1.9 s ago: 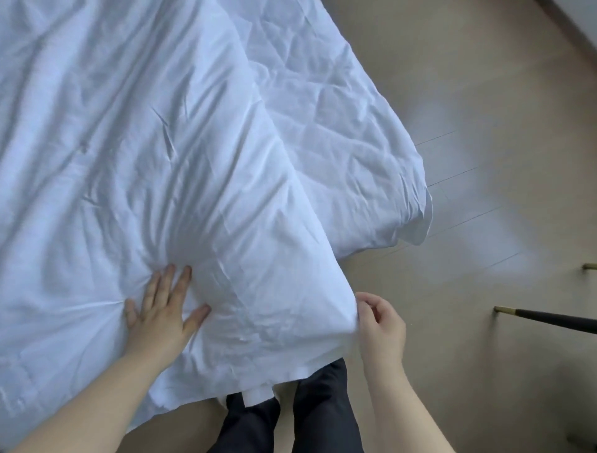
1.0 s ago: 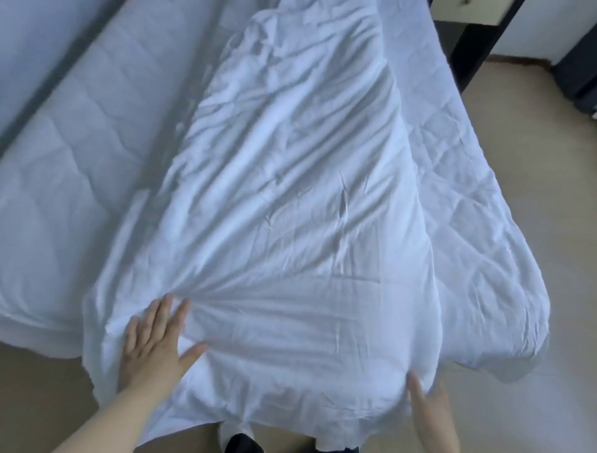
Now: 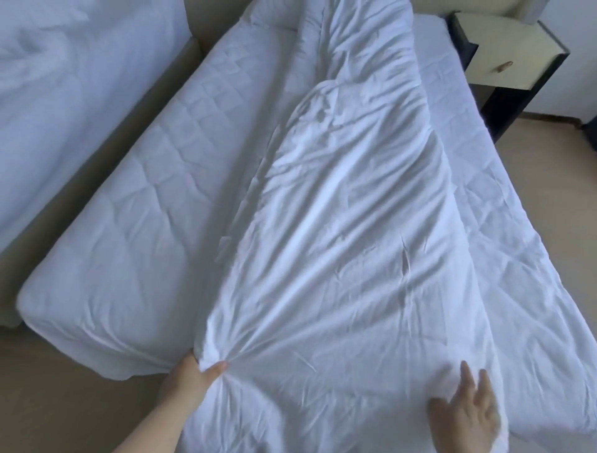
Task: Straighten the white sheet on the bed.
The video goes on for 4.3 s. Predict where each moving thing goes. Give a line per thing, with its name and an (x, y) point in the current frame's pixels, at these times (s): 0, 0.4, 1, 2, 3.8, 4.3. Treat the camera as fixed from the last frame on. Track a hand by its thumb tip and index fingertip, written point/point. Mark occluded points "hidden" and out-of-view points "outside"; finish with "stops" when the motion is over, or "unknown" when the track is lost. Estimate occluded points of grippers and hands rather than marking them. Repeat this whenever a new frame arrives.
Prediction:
white duvet: (354, 205) (350, 173) (280, 176) (294, 142) (292, 78) (312, 83)
left hand: (227, 357)/(205, 354) (222, 349)/(202, 321) (65, 296)/(52, 299) (130, 188)/(136, 198) (243, 102)/(250, 106) (309, 75)/(322, 77)
right hand: (430, 395)/(447, 374) (272, 334)/(284, 307) (202, 285)/(238, 259) (213, 270)/(217, 265) (233, 107)/(254, 93) (258, 121)/(269, 128)

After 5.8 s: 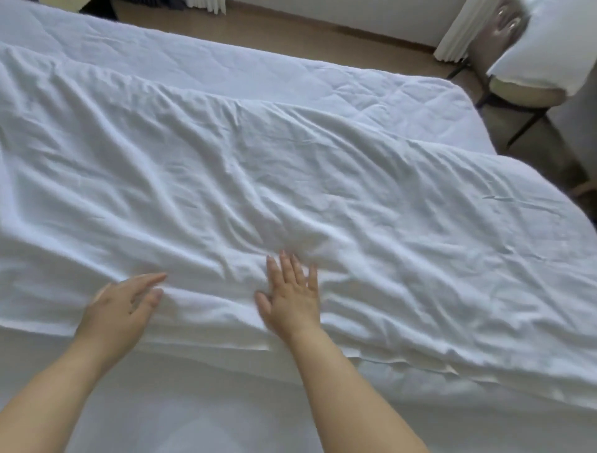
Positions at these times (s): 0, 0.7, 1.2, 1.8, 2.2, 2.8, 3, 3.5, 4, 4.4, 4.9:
white duvet: (271, 219) (454, 260) (471, 268) (465, 252) (312, 234) (315, 232) (311, 233) (311, 225) (272, 206) (160, 204) (186, 203)
left hand: (163, 292)/(166, 278) (510, 370)/(474, 332) (497, 369)/(460, 333) (481, 324)/(453, 297) (339, 265)/(315, 253) (398, 279)/(399, 273) (384, 285)/(391, 290) (404, 230)/(334, 220) (389, 186)/(388, 172) (98, 186)/(76, 178) (169, 154)/(158, 157)
right hand: (265, 285)/(274, 253) (580, 353)/(584, 331) outside outside (385, 413)/(358, 388) (499, 237)/(542, 223) (455, 220)/(447, 212) (454, 251)/(492, 218) (468, 235)/(458, 250) (208, 245)/(214, 205) (305, 246)/(313, 214)

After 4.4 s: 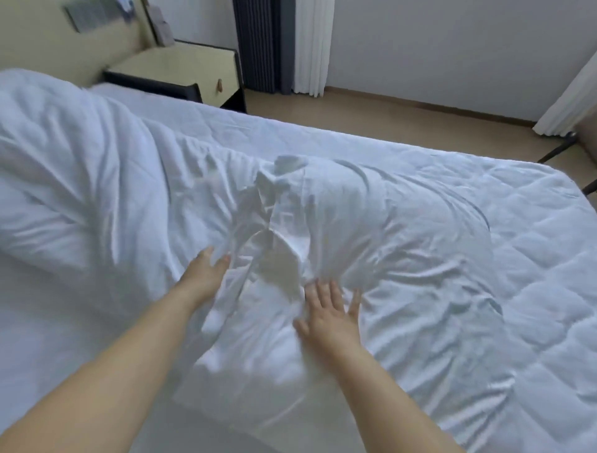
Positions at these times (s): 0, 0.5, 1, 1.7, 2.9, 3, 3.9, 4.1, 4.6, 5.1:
white duvet: (261, 262) (279, 262) (280, 275) (338, 310) (216, 290) (184, 282) (118, 209) (83, 181) (36, 152) outside
left hand: (233, 250)/(217, 240) (279, 229)/(270, 229) (232, 263)/(226, 261) outside/(396, 348) outside/(221, 450) outside/(188, 399) outside outside outside outside
right hand: (295, 307)/(305, 272) (380, 325)/(390, 295) (447, 338)/(484, 320) (522, 430)/(512, 423) outside/(297, 411) (172, 429)/(205, 364) (66, 353)/(98, 294) (14, 258)/(30, 218) (13, 177)/(28, 151) outside

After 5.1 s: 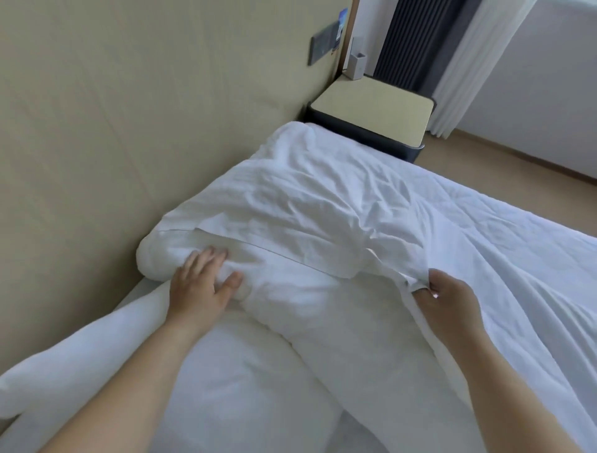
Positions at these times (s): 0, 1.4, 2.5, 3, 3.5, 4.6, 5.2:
white duvet: (382, 280) (367, 258) (384, 251) outside outside outside outside
left hand: (237, 272)/(224, 246) (205, 210)/(189, 228) (228, 158)/(200, 129) outside outside (448, 378)/(422, 372) outside
right hand: (420, 285)/(428, 299) (293, 337)/(297, 287) (286, 365)/(291, 309) outside outside outside outside

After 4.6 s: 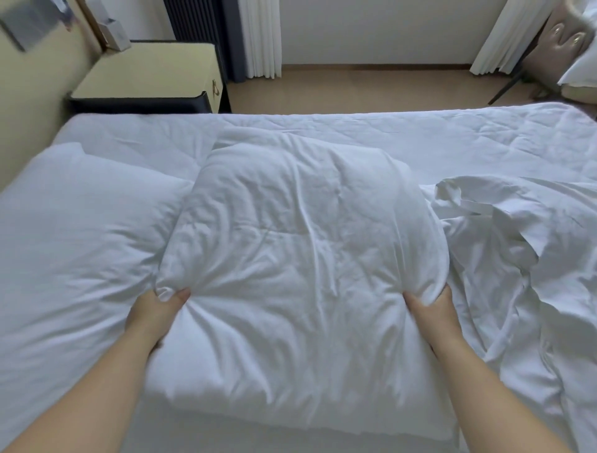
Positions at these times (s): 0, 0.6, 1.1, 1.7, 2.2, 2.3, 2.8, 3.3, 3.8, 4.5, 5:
white duvet: (364, 290) (323, 388) (379, 399) (463, 359) (499, 362) (491, 356) (458, 332) (494, 374) (474, 372) (542, 358) (577, 349)
left hand: (186, 289)/(173, 296) outside (255, 449)/(220, 370) (557, 431)/(500, 378) outside/(510, 423) outside outside/(444, 426) outside outside outside/(576, 301) outside/(561, 313)
right hand: (399, 291)/(429, 278) (371, 378)/(384, 331) (450, 451)/(476, 399) outside outside outside outside outside outside outside outside

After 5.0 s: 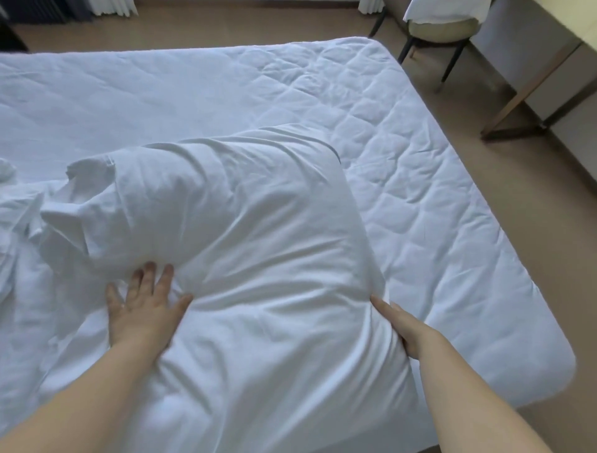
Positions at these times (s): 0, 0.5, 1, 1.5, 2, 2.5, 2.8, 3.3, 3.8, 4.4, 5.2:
white duvet: (205, 290) (201, 286) (184, 296) outside outside outside outside outside outside outside outside
left hand: (186, 286)/(164, 257) (356, 237)/(302, 193) (285, 246)/(276, 253) outside unknown
right hand: (364, 295)/(371, 301) (324, 331)/(331, 284) (361, 240)/(362, 242) (97, 165)/(93, 197) unknown

